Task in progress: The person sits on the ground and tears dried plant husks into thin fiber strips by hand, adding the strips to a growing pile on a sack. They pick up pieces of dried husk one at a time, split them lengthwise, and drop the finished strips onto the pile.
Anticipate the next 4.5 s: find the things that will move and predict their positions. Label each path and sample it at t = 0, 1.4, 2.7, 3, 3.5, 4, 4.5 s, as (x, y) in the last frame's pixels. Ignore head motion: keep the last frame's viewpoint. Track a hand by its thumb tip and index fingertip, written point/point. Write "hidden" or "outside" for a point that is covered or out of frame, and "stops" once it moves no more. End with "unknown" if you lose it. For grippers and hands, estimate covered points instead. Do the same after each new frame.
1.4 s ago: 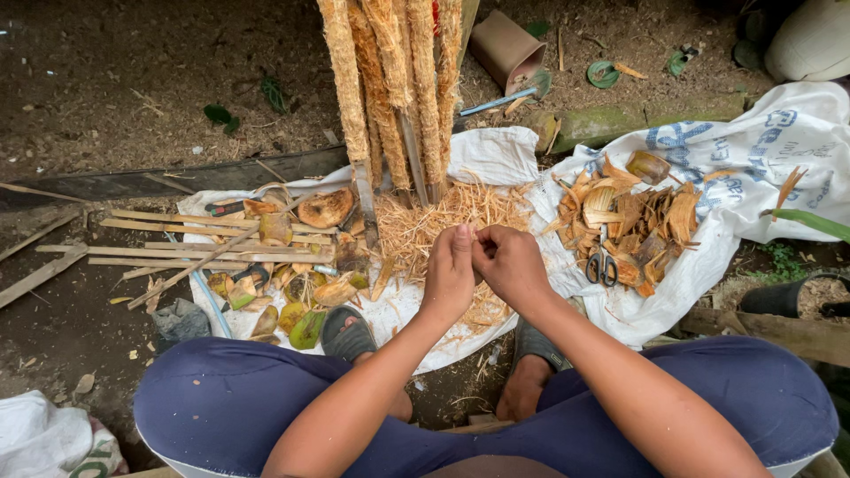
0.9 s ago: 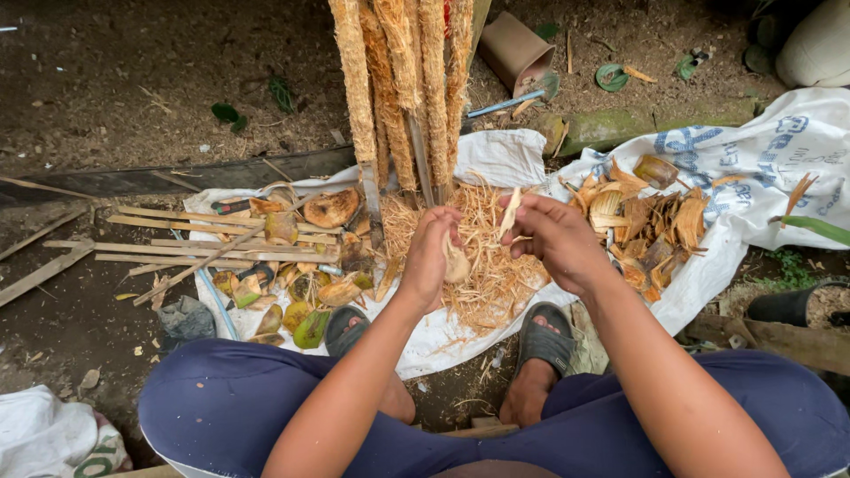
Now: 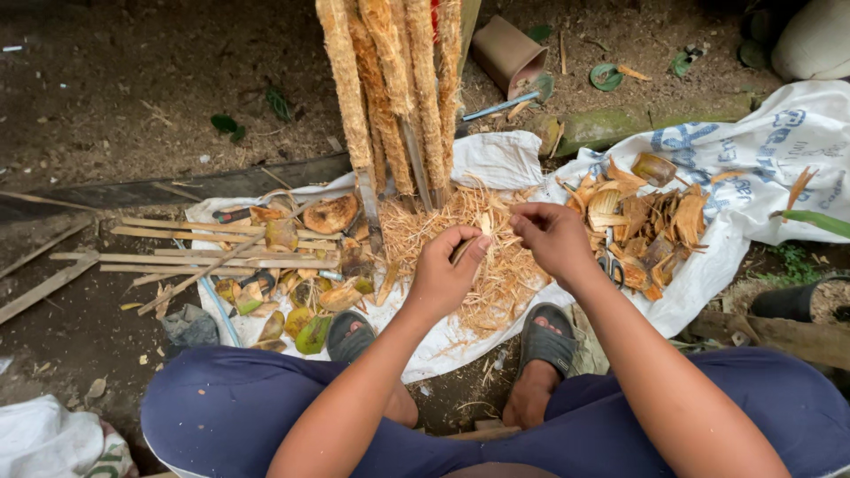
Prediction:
coconut husk piece with green skin: (467, 248) (462, 245) (484, 250) (486, 243) (483, 263) (480, 285) (467, 304)
left hand: (486, 244)/(482, 242) (430, 213)/(435, 187) (500, 279)/(491, 224) (497, 258)/(497, 218) (472, 242)/(501, 234) (473, 239)/(495, 263) (482, 248)/(497, 273)
right hand: (513, 220)/(511, 214) (489, 246)/(487, 241) (506, 246)/(501, 253) (518, 234)/(504, 244) (493, 242)/(478, 256) (484, 266)/(486, 289) (472, 279)/(477, 300)

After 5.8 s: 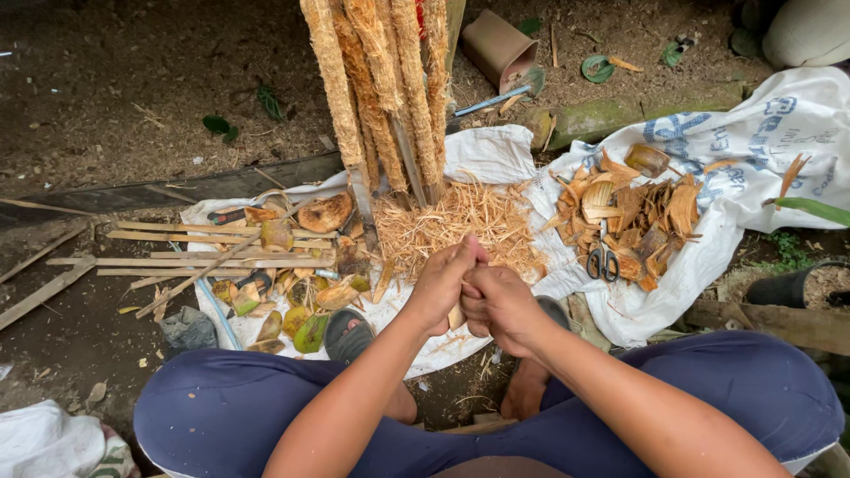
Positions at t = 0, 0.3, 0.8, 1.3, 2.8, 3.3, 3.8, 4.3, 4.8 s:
coconut husk piece with green skin: (458, 305) (454, 278) (454, 265) (454, 272) (363, 238) hidden hidden hidden hidden
pale husk strip: hidden hidden hidden hidden (440, 314) (483, 239) (476, 237) (501, 250) (535, 213)
left hand: (470, 240)/(487, 257) (443, 221)/(472, 237) (440, 200)/(472, 223) (452, 213)/(465, 231) (336, 184)/(357, 196) (475, 245)/(474, 242) (469, 237)/(468, 225) (482, 252)/(476, 251) (351, 243)/(334, 212)
right hand: (464, 271)/(487, 295) (461, 273)/(475, 296) (453, 309)/(473, 325) (472, 259)/(462, 307) (453, 350)/(464, 341) (478, 268)/(488, 259) (486, 245)/(487, 236) (509, 217)/(501, 230) (561, 186)/(551, 194)

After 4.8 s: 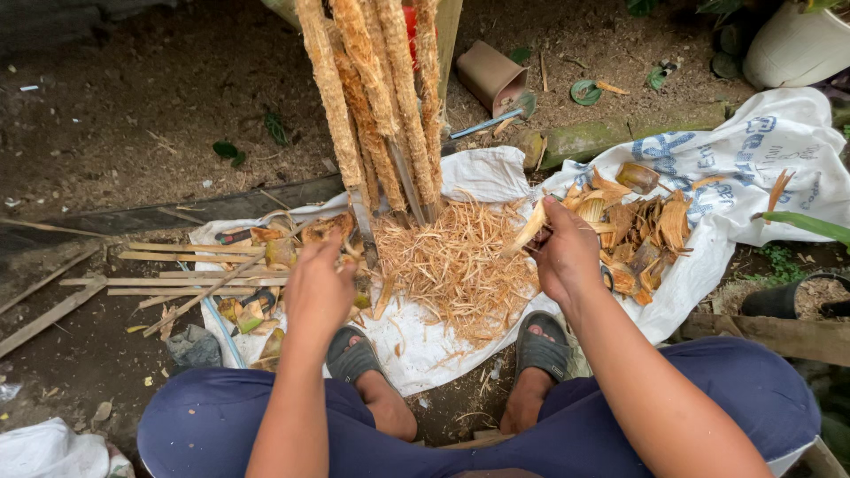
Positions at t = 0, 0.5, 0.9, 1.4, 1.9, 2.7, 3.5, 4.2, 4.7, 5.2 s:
coconut husk piece with green skin: hidden hidden hidden hidden outside (441, 324) hidden hidden (402, 320) (407, 316)
pale husk strip: (527, 228) (502, 230) (502, 236) (499, 236) (476, 251) (458, 264) (453, 249) (437, 256) (407, 258) (412, 257)
left hand: (351, 259)/(335, 230) (334, 418)/(330, 425) (311, 459)/(310, 472) (318, 444)/(316, 464) (304, 377)/(304, 402) (457, 258)/(459, 258) (451, 251)/(448, 248) (431, 262)/(434, 258) (420, 265)/(419, 266) (418, 264)/(419, 260)
right hand: (551, 202)/(542, 210) (520, 204)/(511, 211) (519, 205)/(512, 216) (515, 208)/(510, 219) (481, 230)/(473, 230) (463, 287)/(458, 252) (471, 249)/(471, 247) (496, 218)/(492, 222) (433, 254)/(430, 253) (431, 256)/(430, 255)

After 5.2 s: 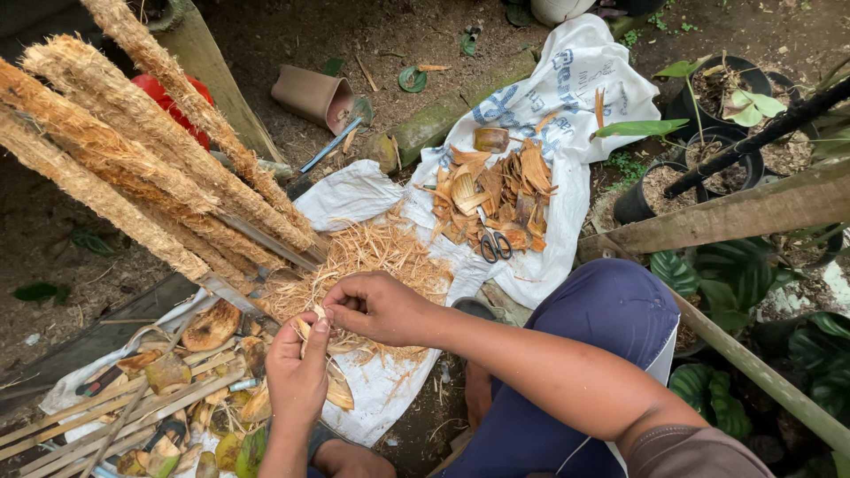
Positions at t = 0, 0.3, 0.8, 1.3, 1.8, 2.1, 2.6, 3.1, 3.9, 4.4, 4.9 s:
coconut husk piece with green skin: (336, 385) (339, 387) (336, 383) (346, 392) (357, 402) (353, 396) (356, 373) (357, 390) hidden hidden (374, 377)
pale husk strip: (311, 324) (313, 332) (309, 335) (349, 308) (353, 334) (344, 314) (348, 312) (349, 299) (360, 296) (353, 289) (361, 290)
left hand: (323, 325)/(323, 320) (330, 332)/(330, 329) (315, 332)/(319, 331) (352, 315)/(353, 316) (366, 322)/(367, 326) (360, 313)/(363, 314) (335, 297)/(347, 299) (357, 309)/(353, 309) (363, 309)/(357, 307) (358, 302)/(356, 298) (361, 297)/(365, 294)
right hand: (329, 317)/(328, 313) (334, 319)/(339, 312) (347, 272)/(349, 272) (365, 316)/(365, 310) (386, 252)/(389, 250) (368, 288)/(367, 299) (369, 320)/(372, 313) (365, 311)/(364, 302) (371, 296)/(377, 299) (363, 285)/(369, 285) (365, 270)/(368, 265)

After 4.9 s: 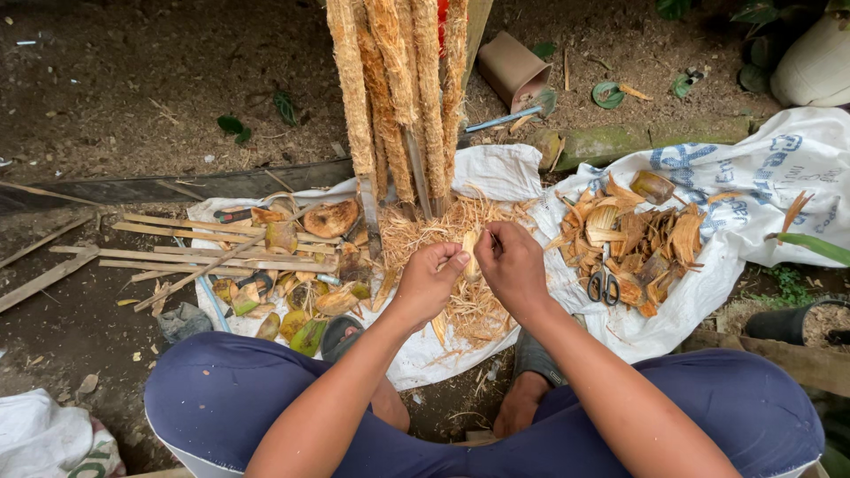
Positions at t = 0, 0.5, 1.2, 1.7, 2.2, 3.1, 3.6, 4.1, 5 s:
coconut husk piece with green skin: (440, 327) (422, 331) hidden hidden hidden (432, 332) (430, 340) (444, 343) (441, 346)
pale husk strip: (469, 250) (451, 260) (470, 260) (466, 256) (451, 258) (454, 268) (458, 271) (464, 274) (453, 279)
left hand: (466, 256)/(468, 255) (448, 262)/(447, 261) (469, 267)/(462, 265) (466, 261)/(461, 263) (453, 257)/(450, 261) (442, 261)/(444, 261) (471, 270)/(473, 272) (476, 276)/(477, 277) (470, 282)/(471, 283)
right hand: (484, 235)/(489, 232) (494, 248)/(493, 242) (482, 250)/(476, 252) (477, 265)/(474, 264) (484, 251)/(480, 244) (509, 227)/(504, 233) (485, 239)/(479, 243) (496, 243)/(493, 247) (512, 229)/(508, 244)

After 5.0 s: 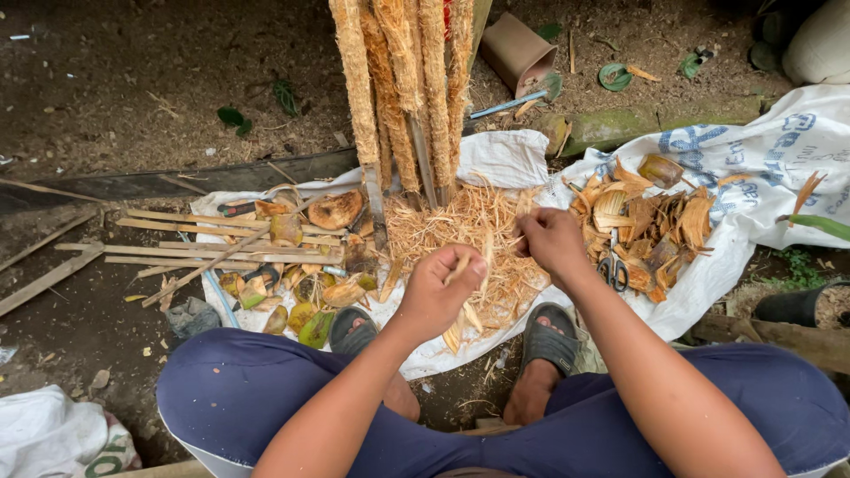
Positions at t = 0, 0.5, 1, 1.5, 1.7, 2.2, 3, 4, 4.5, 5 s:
coconut husk piece with green skin: (452, 335) (449, 326) (445, 327) (440, 328) (438, 328) (448, 307) hidden hidden hidden (442, 315)
pale husk strip: (462, 268) (460, 256) (459, 254) (470, 275) (456, 264) (458, 255) (480, 250) hidden hidden (491, 251)
left hand: (479, 270)/(481, 272) (477, 258)/(476, 262) (475, 252)/(472, 249) (486, 279)/(482, 275) (476, 270)/(475, 271) (458, 239)/(468, 224) (477, 261)/(471, 255) (453, 255)/(450, 262) (464, 248)/(463, 250) (486, 260)/(483, 254)
right hand: (519, 217)/(515, 232) (483, 250)/(480, 254) (485, 255)/(484, 253) (498, 246)/(498, 246) (512, 237)/(513, 235) (475, 279)/(476, 274) (486, 263)/(490, 259) (481, 260)/(495, 284) (476, 281)/(496, 303) (498, 248)/(498, 247)

